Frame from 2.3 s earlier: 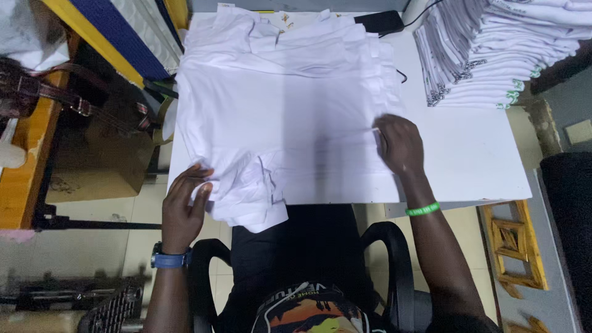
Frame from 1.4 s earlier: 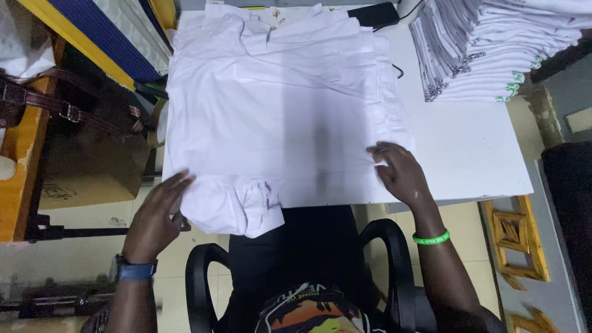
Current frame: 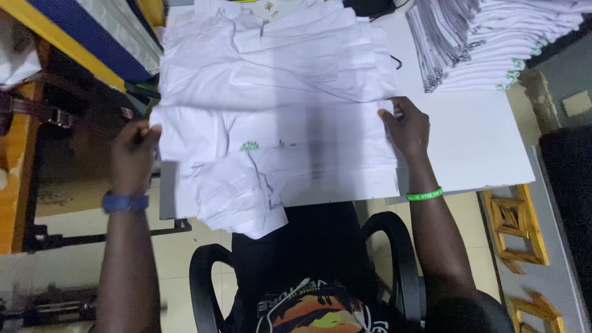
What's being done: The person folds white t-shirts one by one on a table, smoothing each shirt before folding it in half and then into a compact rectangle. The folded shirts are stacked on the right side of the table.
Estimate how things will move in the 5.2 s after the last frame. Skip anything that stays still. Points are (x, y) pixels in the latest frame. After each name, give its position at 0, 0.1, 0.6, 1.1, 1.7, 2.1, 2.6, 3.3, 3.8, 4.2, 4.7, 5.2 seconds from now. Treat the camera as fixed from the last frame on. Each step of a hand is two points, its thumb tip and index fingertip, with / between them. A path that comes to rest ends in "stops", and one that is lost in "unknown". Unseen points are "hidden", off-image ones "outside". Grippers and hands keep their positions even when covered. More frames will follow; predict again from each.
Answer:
white t-shirt with green print: (276, 109) (275, 110) (274, 113) (272, 110) (270, 110) (274, 109) (273, 109) (268, 109) (263, 106) (273, 110) (275, 112) (277, 113)
left hand: (160, 126)/(155, 128) (167, 119)/(163, 117) (171, 148)/(163, 142) (164, 147)/(160, 146) (169, 128)/(165, 132) (177, 113)/(170, 120) (158, 140)/(153, 138) (159, 156)/(160, 147) (156, 163)/(154, 159) (169, 156)/(167, 161) (176, 149)/(167, 150) (172, 162)/(159, 161)
right hand: (381, 112)/(391, 102) (377, 116)/(389, 101) (379, 139)/(375, 128) (368, 127)/(360, 115) (231, 133)/(218, 117) (230, 121)/(230, 118) (238, 121)/(232, 117) (196, 135)/(187, 114) (268, 141)/(264, 122) (266, 154)/(262, 144) (375, 137)/(367, 130) (388, 148)/(377, 138)

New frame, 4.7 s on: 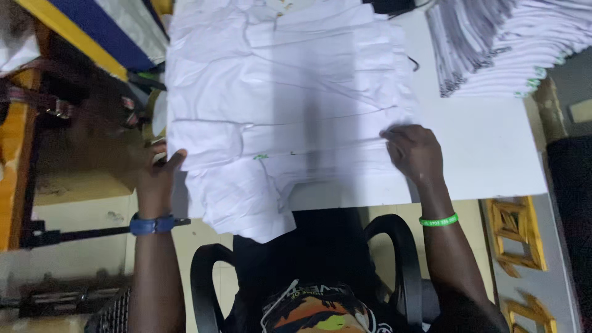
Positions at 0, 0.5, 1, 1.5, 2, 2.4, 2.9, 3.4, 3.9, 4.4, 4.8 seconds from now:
left hand: (182, 148)/(172, 149) (178, 161)/(164, 160) (192, 80)/(176, 71) (182, 66)/(187, 64) (183, 51)/(166, 51) (180, 93)/(170, 63) (190, 94)/(182, 77) (188, 94)/(171, 87) (166, 133)/(182, 96) (169, 98)/(172, 78) (165, 87)/(167, 83)
right hand: (389, 142)/(380, 135) (401, 155)/(391, 145) (362, 106)/(361, 90) (391, 78)/(378, 65) (386, 86)/(380, 83) (395, 96)/(379, 89) (395, 102)/(378, 97) (366, 99)/(352, 94) (294, 115)/(288, 112) (336, 82)/(331, 74) (367, 84)/(369, 76)

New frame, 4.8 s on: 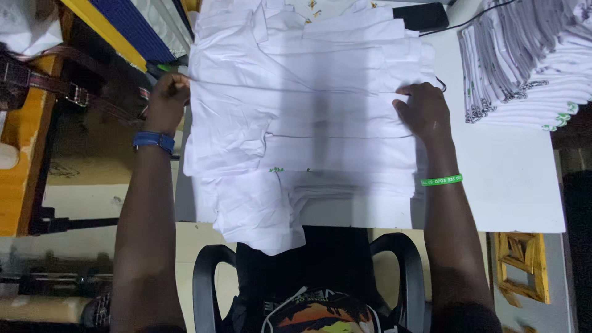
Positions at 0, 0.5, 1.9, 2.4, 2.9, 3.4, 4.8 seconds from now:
white t-shirt with green print: (301, 130) (303, 131) (322, 135) (321, 131) (307, 134) (303, 128) (326, 140)
left hand: (187, 86)/(189, 82) (196, 84)/(191, 83) (190, 131)/(198, 120) (202, 96)/(194, 96) (206, 105)/(194, 90) (378, 185)/(382, 168) (449, 174)/(453, 168)
right hand: (394, 102)/(397, 93) (406, 98)/(411, 90) (255, 123)/(256, 111) (259, 103)/(263, 97) (304, 114)/(305, 105) (418, 103)/(428, 107) (450, 102)/(459, 102)

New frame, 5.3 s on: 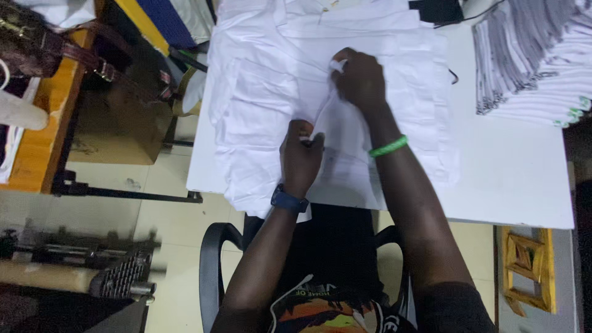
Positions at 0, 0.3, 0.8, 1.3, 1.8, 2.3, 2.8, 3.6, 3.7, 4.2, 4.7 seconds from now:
white t-shirt with green print: (301, 109) (292, 112) (293, 111) (294, 114) (301, 115) (303, 117) (329, 122) (286, 119) (286, 118) (287, 119) (300, 113)
left hand: (319, 135)/(310, 131) (301, 146)/(296, 135) (296, 149)/(291, 132) (341, 169)/(348, 160) (362, 166)/(369, 158) (369, 166)/(368, 160) (395, 173)/(407, 164) (251, 133)/(246, 125) (250, 139)/(248, 129) (260, 133)/(245, 134) (267, 130)/(257, 123)
right hand: (335, 74)/(334, 63) (307, 86)/(304, 76) (329, 79)/(333, 72) (329, 82)/(335, 85) (351, 94)/(355, 82) (368, 95)/(374, 93) (399, 97)/(401, 84) (266, 64)/(270, 69) (271, 67)/(270, 62) (272, 79)/(275, 68) (293, 63)/(290, 45)

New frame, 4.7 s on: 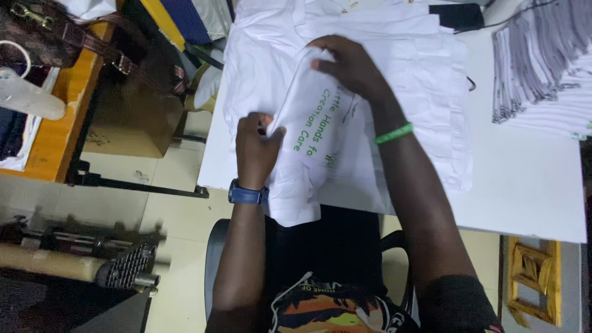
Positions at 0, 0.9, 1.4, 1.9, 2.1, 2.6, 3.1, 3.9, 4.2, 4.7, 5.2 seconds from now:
white t-shirt with green print: (316, 116) (375, 146) (373, 143) (383, 144) (426, 161) (538, 173) (543, 182) (534, 180) stops
white t-shirt with green print: (412, 111) (412, 111) (412, 111) (412, 111) (412, 111) (412, 111) (412, 111) (412, 111) (412, 111) (350, 124) (355, 145)
left hand: (282, 131)/(272, 123) (366, 143)/(365, 127) (342, 138)/(331, 124) (359, 131)/(344, 126) (402, 139)/(391, 130) (508, 166)/(503, 131) (464, 202)/(465, 196) (306, 175)/(300, 160) (293, 176)/(276, 157) (262, 170)/(265, 173) (254, 212)/(254, 203)
right hand: (310, 65)/(308, 47) (395, 142)/(395, 127) (406, 143)/(422, 133) (395, 139)/(414, 124) (452, 161)/(472, 143) (572, 180)/outside (504, 161)/(525, 146) (471, 153)/(485, 138) (404, 147)/(407, 127) (414, 107)/(412, 102) (446, 191)/(440, 187)

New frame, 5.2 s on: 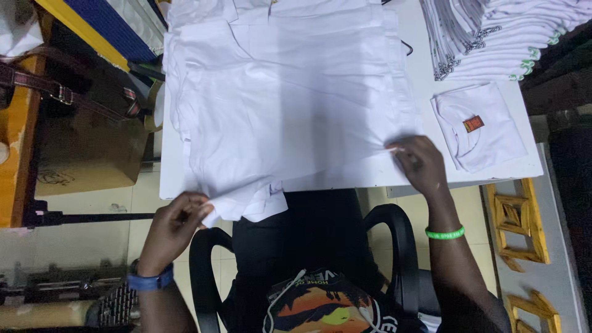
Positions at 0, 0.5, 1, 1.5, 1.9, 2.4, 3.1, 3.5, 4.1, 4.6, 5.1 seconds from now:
white t-shirt with green print: (282, 118) (285, 119) (285, 121) (285, 116) (286, 115) (287, 120) (285, 34) (274, 19) (284, 94) stops
left hand: (210, 209)/(209, 200) (229, 216)/(215, 181) (203, 197)/(220, 184) (201, 184)/(212, 179) (188, 159)/(196, 148) (211, 190)/(221, 186) outside outside (187, 152)/(197, 142) (181, 100)/(181, 103) (191, 105)/(175, 96)
right hand: (395, 151)/(389, 149) (390, 133)/(386, 130) (392, 138)/(383, 127) (388, 132)/(384, 116) (388, 130)/(384, 117) (386, 135)/(380, 120) (422, 41)/(413, 40) (420, 24)/(431, 14) (388, 128)/(385, 119) (375, 84)/(388, 93) (373, 89)/(386, 85)

